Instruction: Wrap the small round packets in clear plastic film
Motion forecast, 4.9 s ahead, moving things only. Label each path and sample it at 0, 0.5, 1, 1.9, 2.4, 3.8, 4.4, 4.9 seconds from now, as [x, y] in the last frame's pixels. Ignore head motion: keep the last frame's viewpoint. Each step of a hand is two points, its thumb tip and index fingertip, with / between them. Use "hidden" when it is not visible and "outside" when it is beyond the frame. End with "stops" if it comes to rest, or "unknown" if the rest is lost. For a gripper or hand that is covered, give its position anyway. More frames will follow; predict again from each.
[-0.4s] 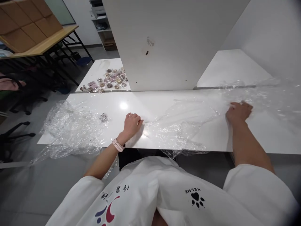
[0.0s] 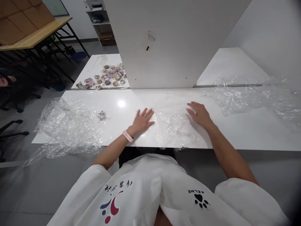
clear plastic film sheet: [173, 124] [147, 123] [147, 123] [154, 121] [160, 127] [159, 109] [157, 116] [154, 116]
left hand: [155, 123]/[157, 114] [123, 88]/[118, 82] [123, 85]/[123, 82] [147, 130]/[150, 130] [155, 145]/[157, 129] [146, 120]/[148, 112] [143, 122]/[145, 116] [141, 113]/[140, 111]
right hand: [188, 109]/[187, 105] [157, 115]/[155, 110] [157, 114]/[154, 110] [175, 138]/[175, 140] [202, 149]/[203, 150] [152, 119]/[150, 113] [157, 122]/[156, 116] [162, 114]/[161, 115]

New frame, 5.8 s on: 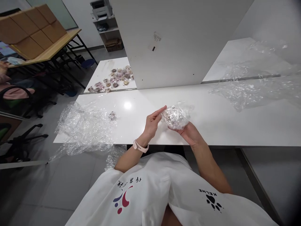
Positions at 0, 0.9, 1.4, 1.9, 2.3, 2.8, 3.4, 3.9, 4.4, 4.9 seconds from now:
clear plastic film sheet: [176, 117] [167, 123] [212, 97] hidden hidden hidden hidden hidden hidden hidden
clear plastic film sheet: [242, 89] [242, 89] [242, 89] [242, 89] [223, 100] [174, 121] [168, 121] [180, 120] stops
bunch of small round packets: [171, 116] [159, 122] [213, 93] hidden hidden hidden hidden hidden hidden hidden
left hand: [163, 114]/[167, 107] [166, 127]/[164, 119] [155, 130]/[154, 120] [152, 131]/[151, 121] [153, 130]/[151, 122] [161, 117]/[162, 109] [150, 107]/[149, 100] [137, 93]/[135, 91] [127, 82]/[117, 80] [123, 83]/[123, 81]
right hand: [179, 117]/[173, 116] [183, 118]/[183, 109] [211, 97]/[210, 98] unknown

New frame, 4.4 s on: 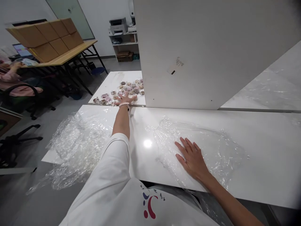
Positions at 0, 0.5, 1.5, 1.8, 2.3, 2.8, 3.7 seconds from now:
clear plastic film sheet: [198, 151] [198, 151] [198, 151] [193, 154] [200, 154] [199, 158] [191, 160]
dark round packet: hidden hidden [173, 155] [173, 155] [180, 146] [181, 151] [178, 156]
gold round packet: hidden [131, 97] [170, 142] [190, 164] [196, 155] [194, 164] [195, 161]
left hand: [137, 97]/[126, 94] [132, 99]/[133, 97] [159, 183]/[159, 176] [155, 173]/[156, 174] [172, 135]/[176, 137] [176, 153]/[178, 149] [174, 148]/[171, 152]
right hand: [178, 154]/[175, 143] [178, 154]/[175, 143] [183, 168]/[174, 157] [188, 192]/[184, 184] [209, 161]/[207, 158] [200, 179]/[199, 166] [210, 170]/[208, 176]

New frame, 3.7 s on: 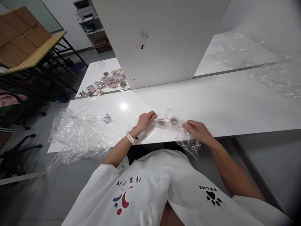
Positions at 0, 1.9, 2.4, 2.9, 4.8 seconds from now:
clear plastic film sheet: [174, 124] [215, 59] hidden hidden hidden
clear plastic film sheet: hidden hidden hidden [236, 92] [163, 134]
dark round packet: [161, 122] [216, 54] hidden hidden hidden
left hand: [156, 116]/[156, 120] [144, 133]/[142, 124] [144, 134]/[143, 124] [144, 134]/[143, 125] [117, 118]/[116, 110]
right hand: [184, 123]/[185, 130] [215, 60]/[210, 61] unknown

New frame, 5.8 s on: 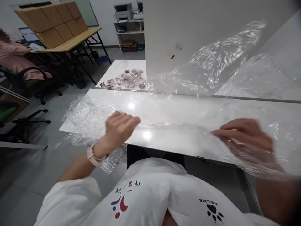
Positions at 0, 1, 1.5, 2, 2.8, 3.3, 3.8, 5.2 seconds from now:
clear plastic film sheet: [198, 100] [165, 127] [165, 127] [165, 127] [169, 129] [166, 118] [169, 115] [166, 120]
bunch of small brown round packets: hidden [142, 84] [142, 84] [142, 84] [142, 84] [142, 84] [165, 119] [166, 118]
left hand: [137, 120]/[138, 125] [146, 95]/[145, 89] [147, 89]/[147, 84] [152, 107]/[158, 103] [144, 145]/[147, 144] [148, 115]/[145, 116] [160, 125]/[163, 118] [160, 117]/[165, 116]
right hand: [210, 135]/[206, 134] [166, 120]/[164, 114] [165, 119]/[164, 113] [172, 115]/[169, 110] [192, 156]/[186, 152] [181, 115]/[184, 117] [172, 124]/[170, 116] [175, 133]/[176, 123]

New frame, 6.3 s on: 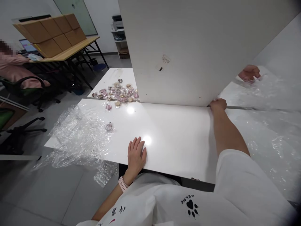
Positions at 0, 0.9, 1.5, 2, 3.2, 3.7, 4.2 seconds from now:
clear plastic film sheet: [268, 138] [153, 147] [149, 144] [162, 139] [165, 147] [168, 141] [166, 142]
gold round packet: hidden hidden hidden [126, 107] [148, 150] [150, 146] [152, 142]
pink round packet: hidden hidden hidden [130, 110] [162, 155] [165, 145] [165, 146]
left hand: [144, 148]/[145, 142] [133, 120]/[134, 114] unknown
right hand: [200, 96]/[205, 104] [159, 152]/[156, 145] [158, 143]/[157, 135] [172, 137]/[173, 130] [166, 158]/[165, 159] [169, 141]/[169, 139] [166, 144]/[169, 143]

